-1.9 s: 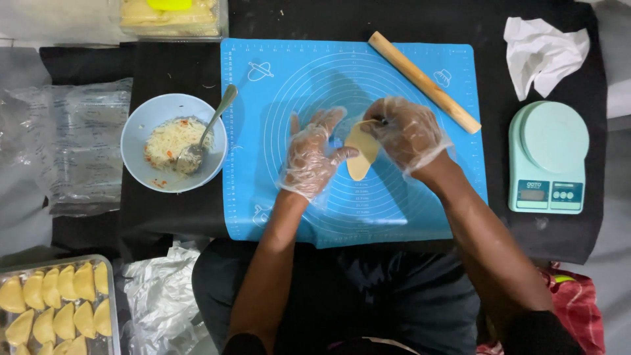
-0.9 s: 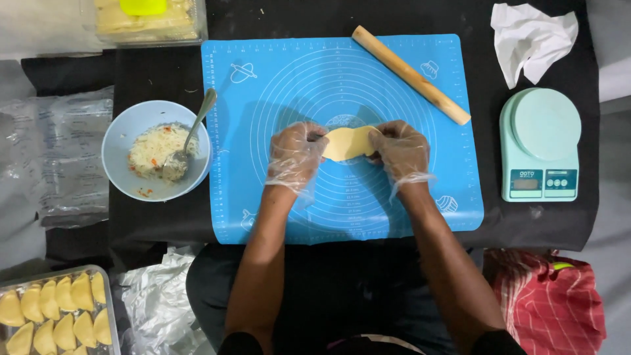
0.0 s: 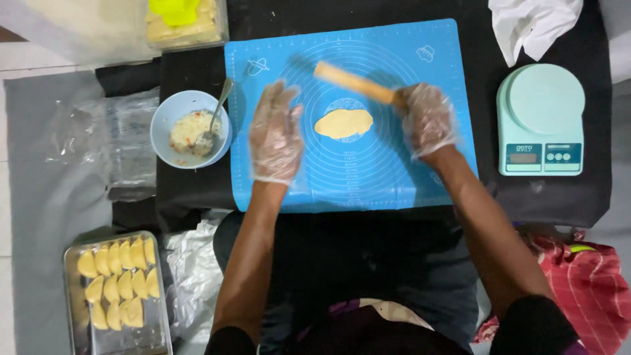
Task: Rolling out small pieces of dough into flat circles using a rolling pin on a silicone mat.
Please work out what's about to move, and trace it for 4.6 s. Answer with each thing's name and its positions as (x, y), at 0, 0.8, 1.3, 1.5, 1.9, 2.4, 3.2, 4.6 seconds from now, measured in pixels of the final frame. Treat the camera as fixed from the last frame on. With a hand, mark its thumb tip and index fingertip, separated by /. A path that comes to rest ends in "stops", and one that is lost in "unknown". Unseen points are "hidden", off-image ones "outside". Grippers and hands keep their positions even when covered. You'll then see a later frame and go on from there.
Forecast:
wooden rolling pin: (380, 94) (356, 114) (353, 113) (353, 107) (353, 101) (353, 108) (356, 126) (355, 155)
left hand: (292, 108)/(289, 87) (334, 102)/(319, 76) (333, 86)/(318, 55) (333, 77)/(317, 48) (333, 66)/(316, 38) (329, 84)/(315, 55) (328, 123)/(319, 96) (311, 163)/(310, 144)
right hand: (407, 107)/(409, 91) (367, 103)/(372, 82) (374, 84)/(375, 52) (376, 76)/(376, 44) (375, 64)/(376, 35) (371, 79)/(379, 49) (353, 141)/(369, 89) (369, 158)/(373, 121)

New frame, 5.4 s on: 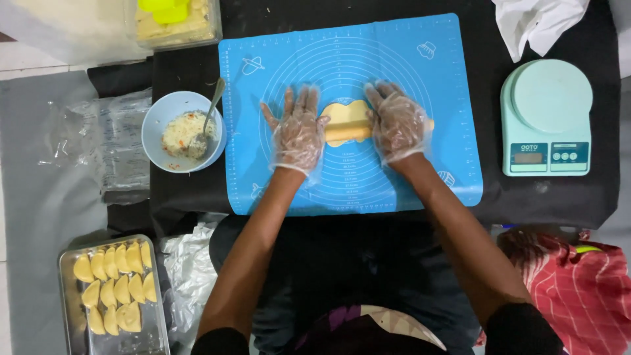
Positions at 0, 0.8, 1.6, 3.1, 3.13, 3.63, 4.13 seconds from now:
wooden rolling pin: (361, 130) (360, 105) (361, 133) (363, 99) (363, 99) (367, 120) (367, 135)
left hand: (328, 116)/(314, 92) (325, 62)/(301, 32) (329, 123)/(312, 94) (335, 57)/(308, 25) (335, 61)/(309, 29) (345, 107)/(323, 71) (344, 151)/(331, 109)
right hand: (368, 112)/(365, 89) (368, 56)/(377, 19) (372, 121)/(384, 80) (383, 45)/(397, 11) (384, 49)/(398, 15) (366, 121)/(381, 67) (372, 164)/(377, 109)

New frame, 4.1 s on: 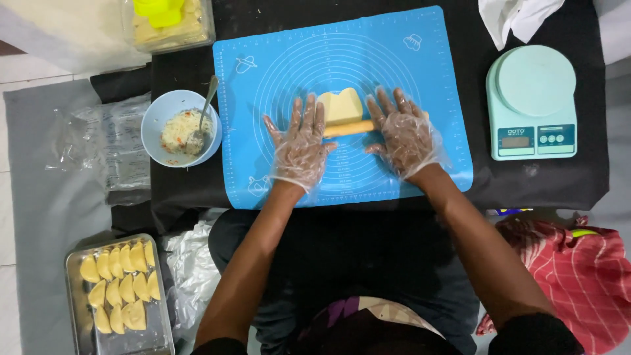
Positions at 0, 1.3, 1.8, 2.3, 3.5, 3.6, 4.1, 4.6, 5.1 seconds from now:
wooden rolling pin: (358, 126) (361, 176) (375, 170) (361, 125) (356, 103) (356, 101) (354, 89) (354, 104) (357, 119)
left hand: (336, 142)/(322, 102) (336, 162)/(331, 177) (329, 175)/(327, 189) (313, 122)/(310, 126) (337, 85)/(312, 54) (334, 76)/(311, 46) (326, 46)/(305, 21) (330, 87)/(315, 59) (333, 134)/(327, 95)
right hand: (364, 154)/(367, 100) (373, 176)/(375, 176) (380, 171)/(384, 168) (384, 132)/(385, 120) (344, 75)/(358, 36) (339, 66)/(357, 28) (352, 38)/outside (338, 79)/(360, 40) (347, 141)/(352, 88)

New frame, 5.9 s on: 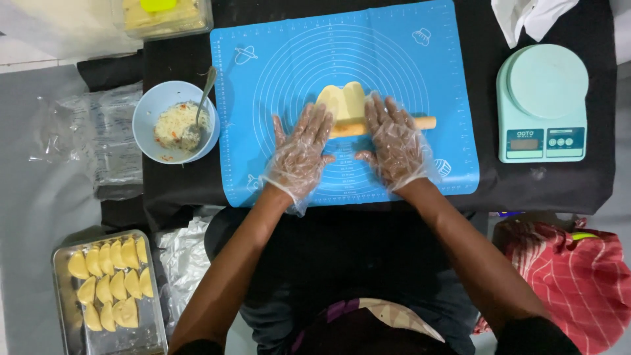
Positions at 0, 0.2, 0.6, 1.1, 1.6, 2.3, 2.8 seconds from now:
wooden rolling pin: (364, 127) (364, 121) (364, 132) (364, 145) (372, 133) (364, 98) (361, 85)
left hand: (334, 155)/(331, 113) (335, 140)/(328, 97) (333, 161)/(330, 118) (330, 178)/(329, 139) (321, 138)/(320, 117) (341, 81)/(321, 46) (330, 54)/(309, 23)
right hand: (355, 156)/(366, 100) (352, 137)/(367, 83) (353, 152)/(355, 108) (359, 170)/(359, 125) (371, 149)/(371, 109) (349, 78)/(357, 43) (358, 51)/(364, 12)

